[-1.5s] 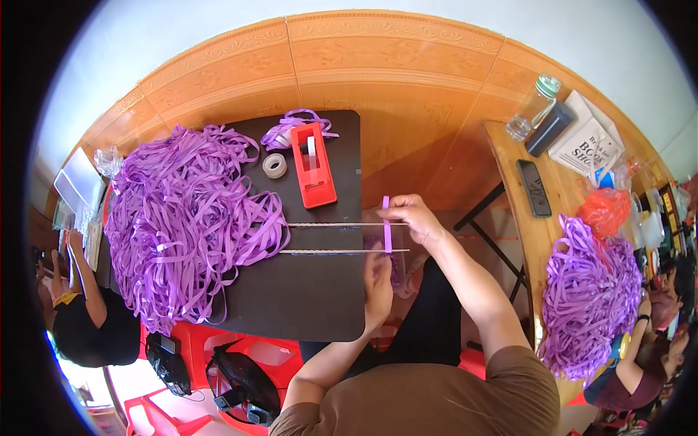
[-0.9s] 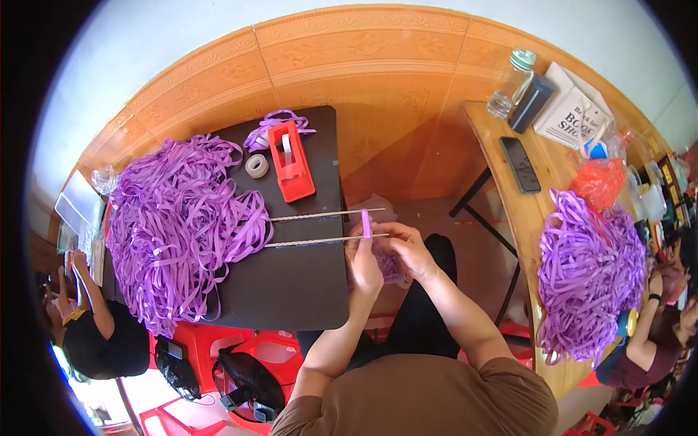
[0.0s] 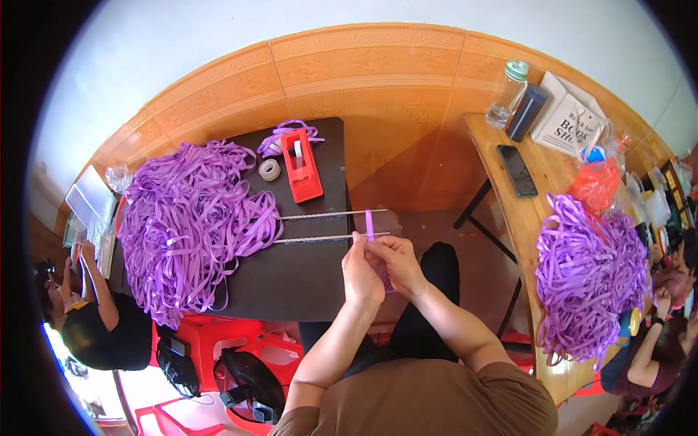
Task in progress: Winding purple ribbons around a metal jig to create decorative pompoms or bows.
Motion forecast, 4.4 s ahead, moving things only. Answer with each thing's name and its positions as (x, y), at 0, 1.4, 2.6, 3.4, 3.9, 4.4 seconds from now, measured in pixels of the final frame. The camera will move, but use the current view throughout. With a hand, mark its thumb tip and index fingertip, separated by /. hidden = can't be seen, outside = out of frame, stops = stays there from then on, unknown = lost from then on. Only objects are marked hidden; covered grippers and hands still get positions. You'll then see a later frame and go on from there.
left hand: (357, 235)/(372, 238) (350, 231)/(382, 225) (345, 233)/(380, 231) stops
right hand: (373, 243)/(368, 249) (295, 162)/(297, 163) (379, 209)/(382, 213) (370, 222)/(386, 223) (374, 221)/(383, 224) (370, 225)/(391, 219)

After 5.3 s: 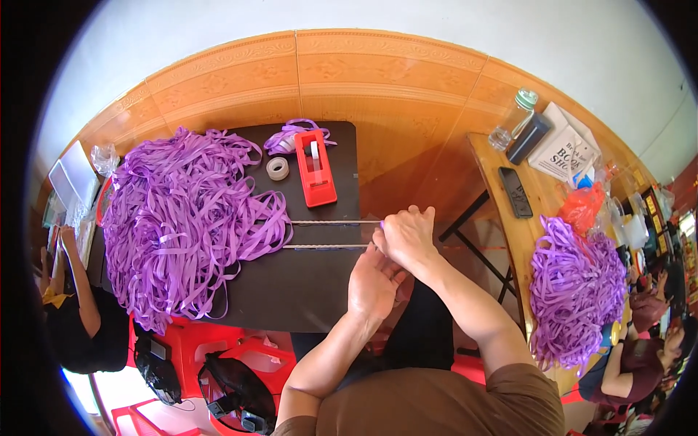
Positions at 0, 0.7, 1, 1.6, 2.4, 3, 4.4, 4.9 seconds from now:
purple ribbon: (382, 226) (384, 239) stops
right hand: (384, 234)/(394, 236) (401, 232)/(393, 235) (396, 237)/(391, 239) (372, 240)/(366, 244) (397, 221)/(379, 218) (414, 209)/(376, 213) (405, 222)/(410, 207) (389, 219)/(388, 212)

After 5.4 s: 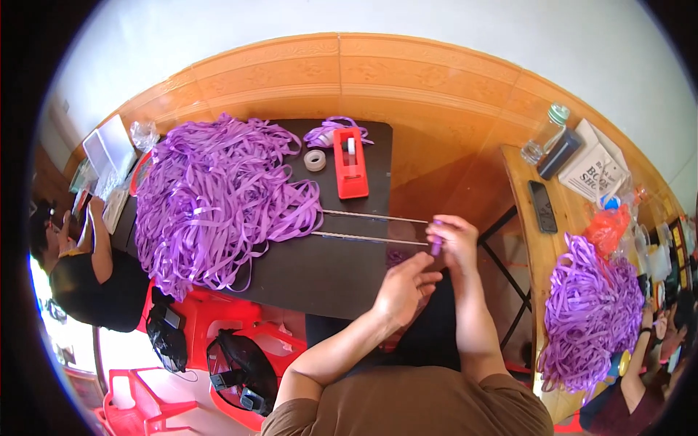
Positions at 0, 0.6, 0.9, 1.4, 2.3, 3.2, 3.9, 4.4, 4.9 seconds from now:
purple ribbon: hidden hidden hidden (176, 85) (189, 113) (326, 140) (433, 252) (454, 257) (450, 279)
left hand: (420, 260)/(432, 256) (299, 240)/(298, 235) (275, 185)/(276, 189) (146, 26)/(155, 24) (149, 6)/(161, 8) (292, 203)/(294, 202) (294, 153)/(306, 132) (428, 251)/(431, 259) (427, 299)/(434, 268)
right hand: (434, 226)/(435, 217) (429, 252)/(429, 247) (441, 246)/(438, 241) (413, 255)/(412, 250) (346, 223)/(344, 217) (296, 89)/(291, 108) (455, 234)/(466, 229) (479, 235)/(480, 237) (462, 267)/(462, 262)

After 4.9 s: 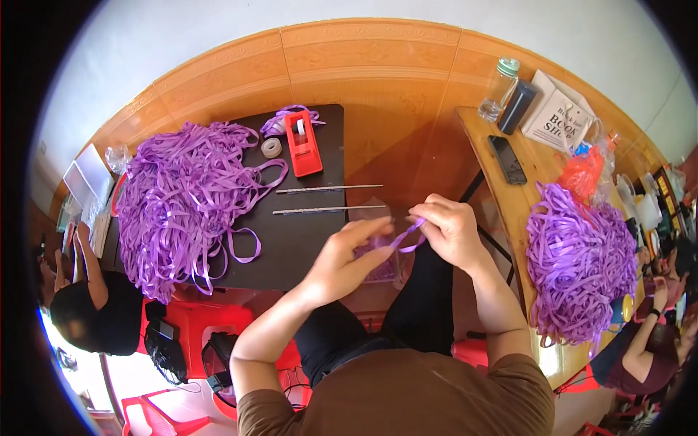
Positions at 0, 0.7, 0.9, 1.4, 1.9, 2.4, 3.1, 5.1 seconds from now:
purple ribbon: (409, 234) (390, 271) (378, 261) (404, 258) (379, 254) (392, 277) (400, 289) (380, 278)
left hand: (386, 255)/(388, 223) (407, 242)/(414, 247) (400, 239)/(411, 243) (387, 285)/(396, 293) (327, 242)/(346, 247) (404, 262)/(407, 273) (405, 259)/(403, 275) (395, 234)/(391, 261)
right hand: (419, 220)/(418, 214) (412, 235)/(411, 223) (404, 242)/(401, 235) (422, 230)/(410, 230) (423, 246)/(420, 247) (417, 273)/(412, 251) (411, 267)/(414, 263) (416, 252)/(421, 249)

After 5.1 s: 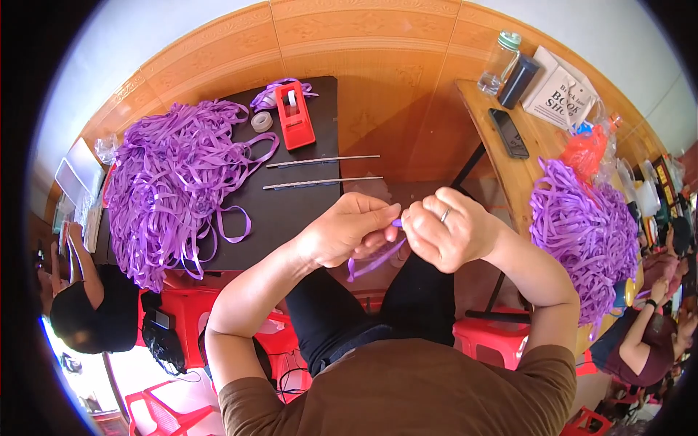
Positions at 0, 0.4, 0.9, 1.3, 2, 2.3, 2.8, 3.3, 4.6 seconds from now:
purple ribbon: (380, 253) (401, 237) (392, 264) (398, 242) (395, 236) (391, 247) (388, 261) (407, 242) (407, 247)
left hand: (395, 205)/(391, 234) (402, 225)/(396, 223) (398, 221)/(393, 244) (401, 223)/(393, 239) (404, 216)/(404, 229) (407, 217)/(402, 231) (404, 215)/(403, 228) (409, 233)/(406, 248) (411, 240)/(409, 244)
right hand: (418, 225)/(423, 221) (418, 229)/(420, 220) (414, 233)/(412, 219) (409, 233)/(415, 228) (415, 224)/(422, 219) (425, 227)/(426, 219) (424, 230)/(430, 225) (422, 241)/(424, 234) (427, 241)/(431, 235)

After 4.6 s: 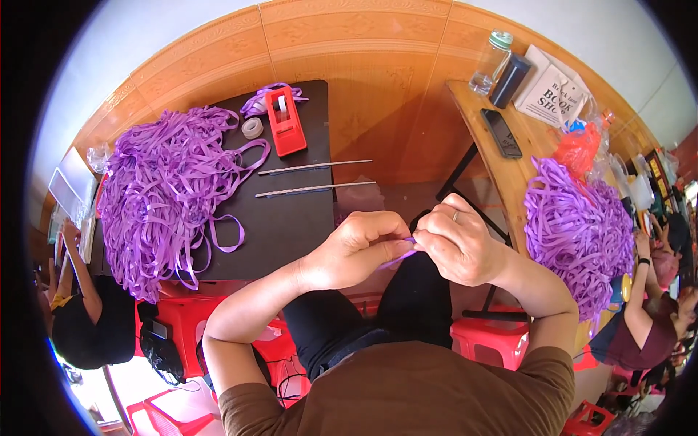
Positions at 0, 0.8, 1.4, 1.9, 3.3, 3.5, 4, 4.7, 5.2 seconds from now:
purple ribbon: (401, 253) (387, 235) (380, 203) (397, 217) (375, 178) (363, 173) (361, 199) (360, 216) (360, 221)
left hand: (405, 246)/(404, 250) (402, 212)/(400, 226) (345, 162)/(356, 175) (354, 213)/(358, 221) (376, 202)/(380, 202) (365, 197)/(369, 194) (367, 224)/(372, 222) (362, 262)/(367, 256) (364, 285)/(365, 279)
right hand: (422, 246)/(425, 240) (410, 219)/(409, 212) (405, 228)/(404, 227) (444, 212)/(449, 205) (381, 160)/(373, 153) (366, 157)/(357, 149) (352, 219)/(349, 217) (365, 286)/(361, 288) (363, 289)/(361, 290)

